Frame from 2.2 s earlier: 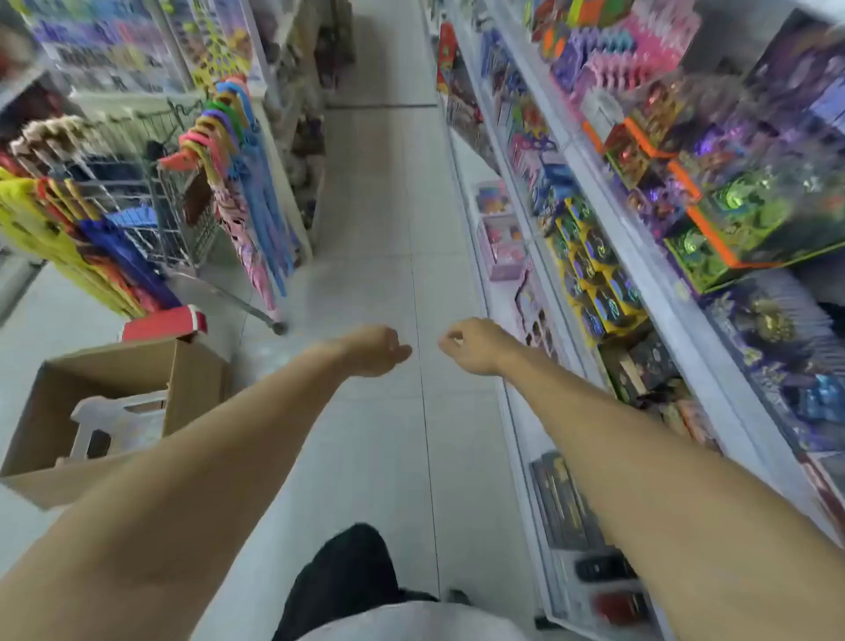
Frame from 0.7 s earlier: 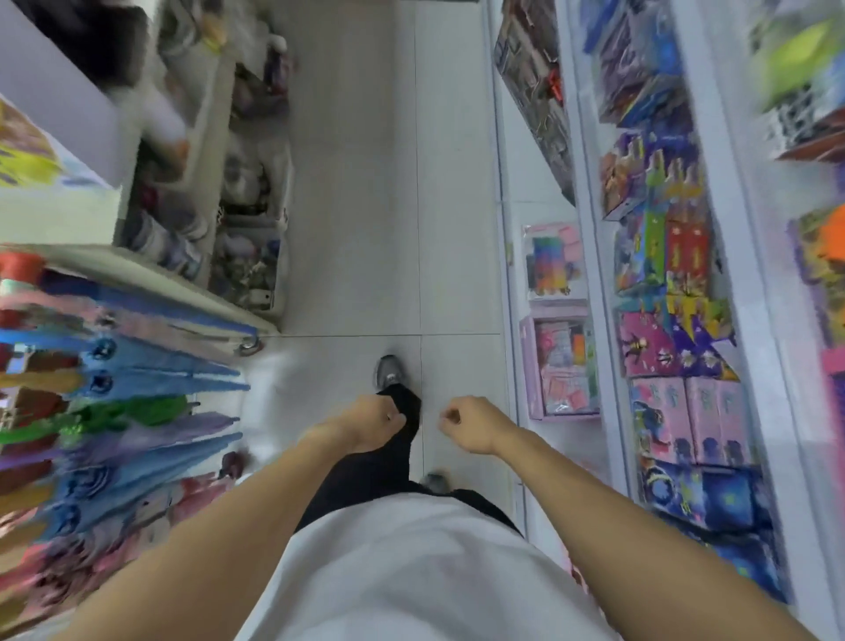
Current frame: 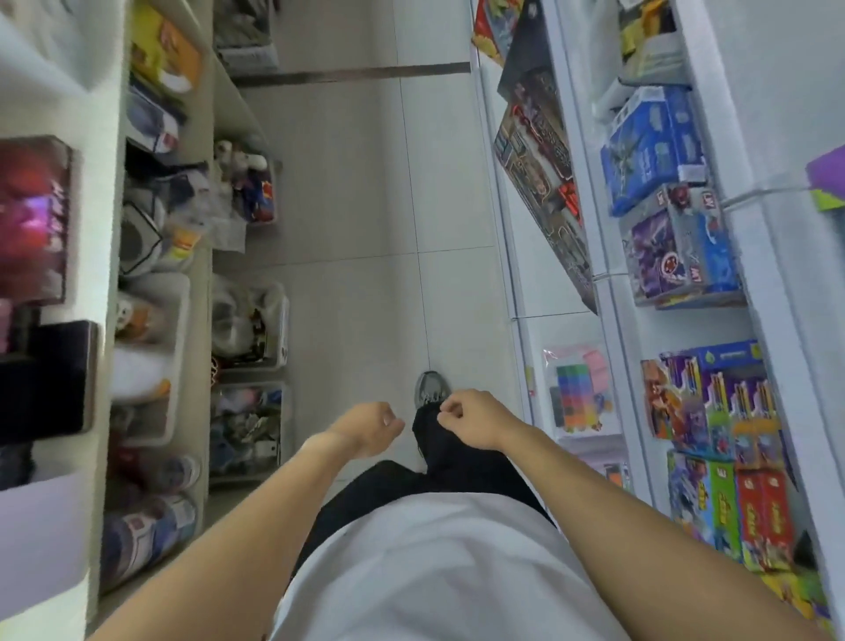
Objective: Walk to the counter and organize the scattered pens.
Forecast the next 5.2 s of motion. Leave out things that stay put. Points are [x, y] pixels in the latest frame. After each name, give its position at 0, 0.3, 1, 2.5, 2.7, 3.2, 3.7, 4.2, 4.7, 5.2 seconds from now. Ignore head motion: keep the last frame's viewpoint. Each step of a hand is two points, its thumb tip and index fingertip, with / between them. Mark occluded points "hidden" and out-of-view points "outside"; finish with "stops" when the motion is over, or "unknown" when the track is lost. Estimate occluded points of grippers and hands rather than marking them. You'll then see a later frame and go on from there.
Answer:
left hand: [399, 419]/[391, 423] [379, 282]/[373, 299] [329, 14]/[325, 36] outside outside outside outside outside outside outside
right hand: [440, 415]/[441, 412] [418, 273]/[419, 280] [350, 1]/[353, 19] outside outside outside outside outside outside outside

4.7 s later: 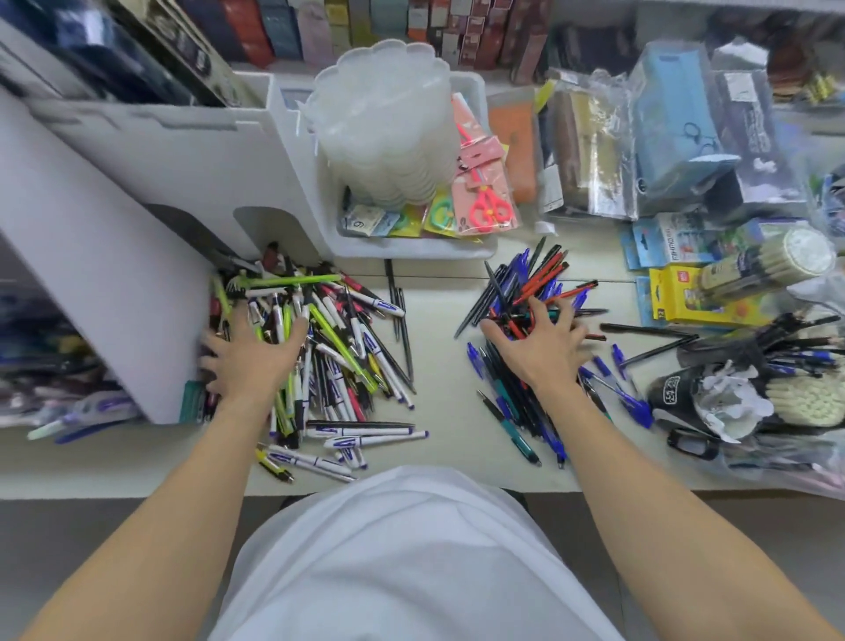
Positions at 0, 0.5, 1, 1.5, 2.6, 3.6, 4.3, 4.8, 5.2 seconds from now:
pile of white, green and black pens: [310, 357] [316, 361] [332, 363] [326, 361] [321, 368] [295, 350] stops
pile of blue, red and black pens: [535, 344] [489, 337] [458, 345] [463, 362] [443, 374] [441, 374] [455, 370] [467, 375] [463, 377]
slim black pen: [647, 330] [647, 330] [647, 330] [647, 330] [647, 330] [647, 330] [647, 330] [647, 330] [627, 331]
slim black pen: [659, 350] [659, 350] [659, 350] [659, 350] [659, 350] [659, 350] [659, 350] [659, 350] [642, 342]
left hand: [305, 318]/[243, 307] [312, 319]/[261, 299] [333, 334]/[285, 305] [318, 327]/[288, 308] [291, 282]/[233, 274] [424, 384]/[425, 342] [509, 446]/[526, 387] [493, 425]/[500, 372] [487, 404]/[490, 365]
right hand: [486, 322]/[526, 304] [436, 355]/[462, 304] [395, 375]/[406, 308] [484, 281]/[519, 264] [405, 297]/[428, 277] [531, 396]/[573, 355] [573, 393]/[608, 370] [588, 364]/[604, 335] [585, 333]/[601, 328]

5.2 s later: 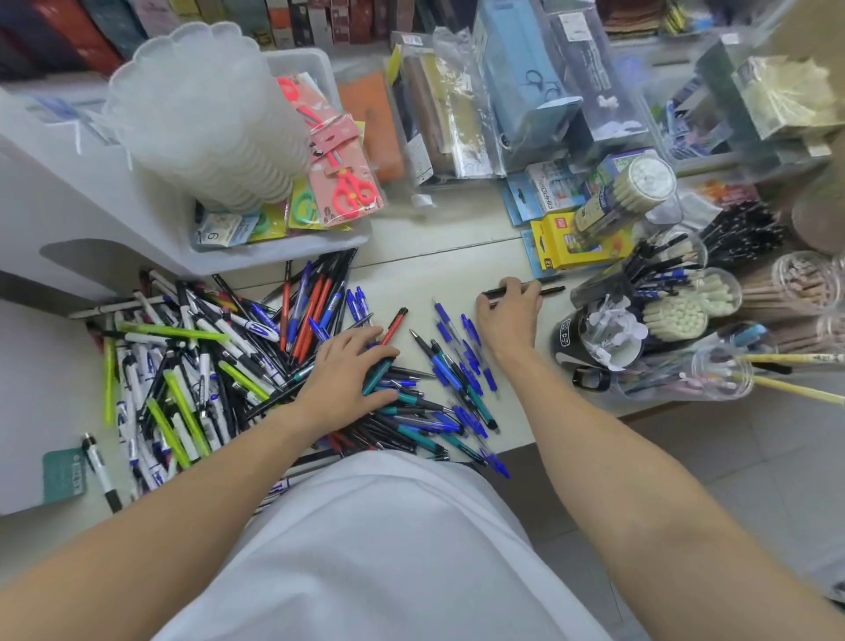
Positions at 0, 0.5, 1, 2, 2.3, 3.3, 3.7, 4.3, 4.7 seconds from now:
pile of white, green and black pens: [185, 383] [185, 383] [208, 396] [219, 398] [205, 401] [211, 368] [219, 375] [216, 370] [211, 371]
pile of blue, red and black pens: [370, 370] [372, 371] [369, 370] [351, 360] [338, 355] [337, 342] [357, 354] [346, 349] [344, 348]
slim black pen: [522, 287] [450, 313] stops
slim black pen: [539, 293] [463, 336] stops
left hand: [398, 392]/[396, 351] [379, 397]/[379, 351] [246, 371]/[224, 346] [243, 410]/[165, 343] [215, 485]/[116, 410] [246, 456]/[135, 391] [252, 502]/[153, 405] [267, 469]/[155, 399] [280, 463]/[160, 403]
right hand: [484, 297]/[499, 289] [465, 406]/[488, 329] [453, 434]/[454, 347] [404, 418]/[398, 335] [354, 454]/[320, 388] [263, 458]/[249, 417] [415, 447]/[442, 332] [370, 451]/[376, 359] [383, 470]/[370, 373]

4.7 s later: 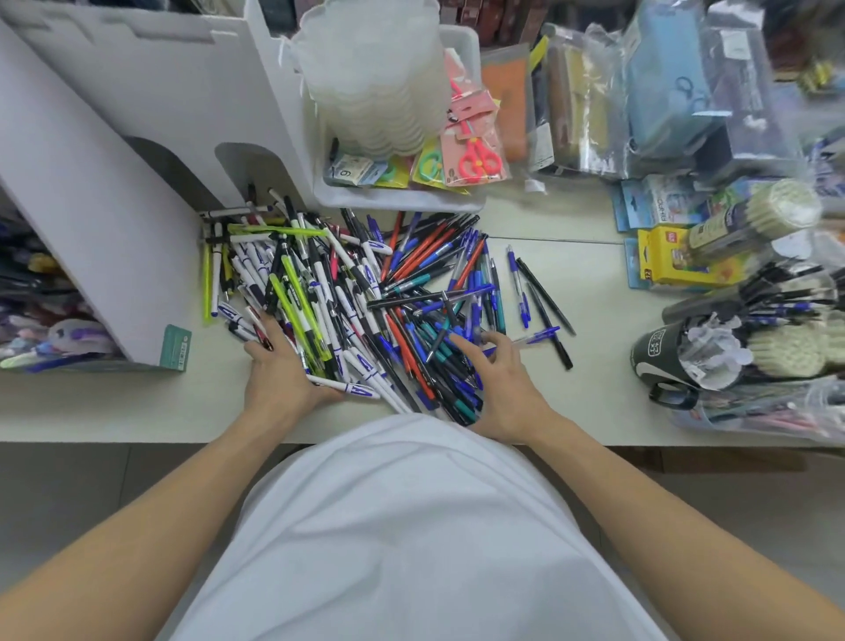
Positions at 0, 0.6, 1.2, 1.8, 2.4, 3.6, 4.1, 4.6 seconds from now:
pile of white, green and black pens: [301, 301] [305, 298] [308, 296] [301, 298] [294, 296] [256, 271] [273, 263] [273, 263]
pile of blue, red and black pens: [436, 304] [451, 283] [455, 283] [438, 280] [411, 273] [332, 217] [458, 187] [458, 187]
slim black pen: [547, 296] [547, 296] [547, 296] [542, 291] [480, 289] hidden [535, 285] [535, 285]
left hand: [354, 394]/[266, 310] [359, 391]/[270, 309] [368, 387]/[270, 309] [318, 387]/[267, 317] [256, 309]/[230, 298] [357, 307]/[334, 261] [383, 324]/[347, 304] [372, 334]/[367, 318]
right hand: [445, 427]/[453, 334] [443, 390]/[456, 340] [432, 389]/[444, 333] [504, 313]/[530, 283] [471, 308]/[493, 288] [445, 314]/[447, 256] [385, 348]/[421, 312] [376, 335]/[399, 284]

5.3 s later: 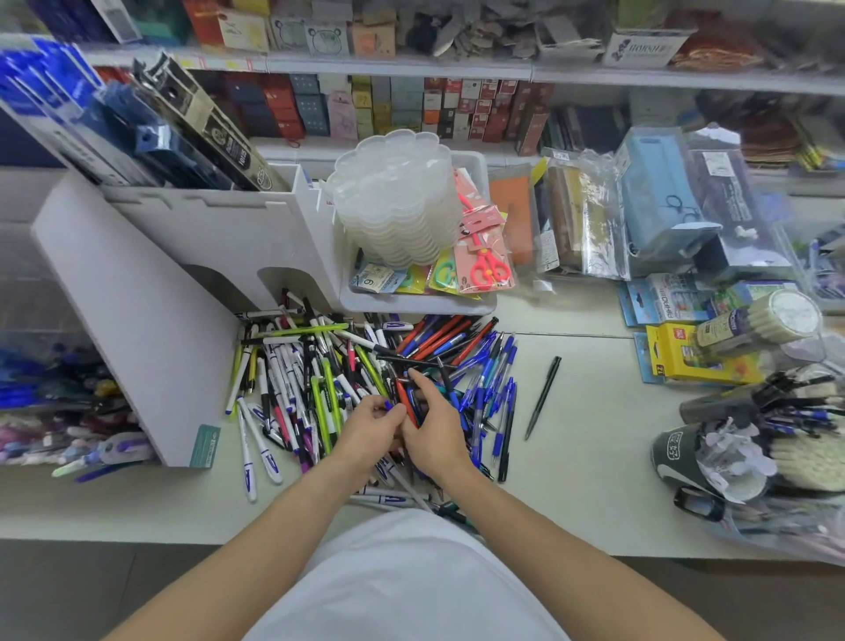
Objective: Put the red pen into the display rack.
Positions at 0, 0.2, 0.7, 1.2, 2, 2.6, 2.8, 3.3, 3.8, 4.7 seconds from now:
bunch of red, black and white pens: [403, 407] [402, 406] [385, 417] [377, 417] [383, 385] [396, 387] [379, 388] [408, 395] [432, 409] [411, 426]
left hand: [405, 402]/[394, 400] [399, 387]/[389, 392] [396, 379]/[400, 376] [394, 396]/[401, 395] [405, 376]/[402, 369] [423, 389]/[416, 365] [402, 383]/[398, 373] [424, 393]/[428, 383] [449, 420]/[450, 389] [440, 432]/[433, 443]
right hand: [404, 410]/[414, 369] [397, 404]/[410, 362] [379, 406]/[396, 356] [398, 388]/[397, 359] [424, 345]/[421, 345] [410, 379]/[415, 359] [409, 399]/[415, 367] [438, 376]/[440, 375] [406, 382]/[430, 351] [419, 393]/[432, 358]

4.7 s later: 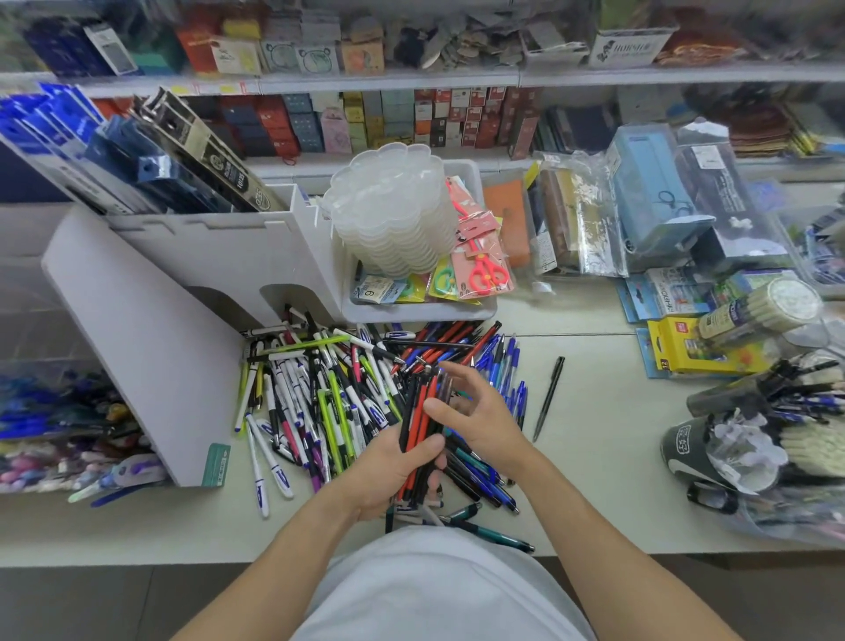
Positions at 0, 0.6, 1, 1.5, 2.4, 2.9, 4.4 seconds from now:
bunch of red, black and white pens: [419, 434] [417, 413] [420, 413] [418, 418] [383, 386] [407, 400] [362, 395]
few red pens: hidden [422, 397] [434, 395] [437, 397] [402, 361] [413, 395] [414, 396]
left hand: [447, 438]/[442, 449] [437, 409]/[443, 407] [438, 418]/[441, 414] [440, 433]/[445, 431] [390, 358]/[422, 381] [439, 400]/[430, 403] [391, 389]/[401, 400]
right hand: [425, 401]/[435, 364] [433, 379]/[443, 338] [429, 367]/[448, 357] [438, 362]/[442, 369] [423, 400]/[429, 391] [402, 375]/[422, 343] [439, 342]/[437, 341]

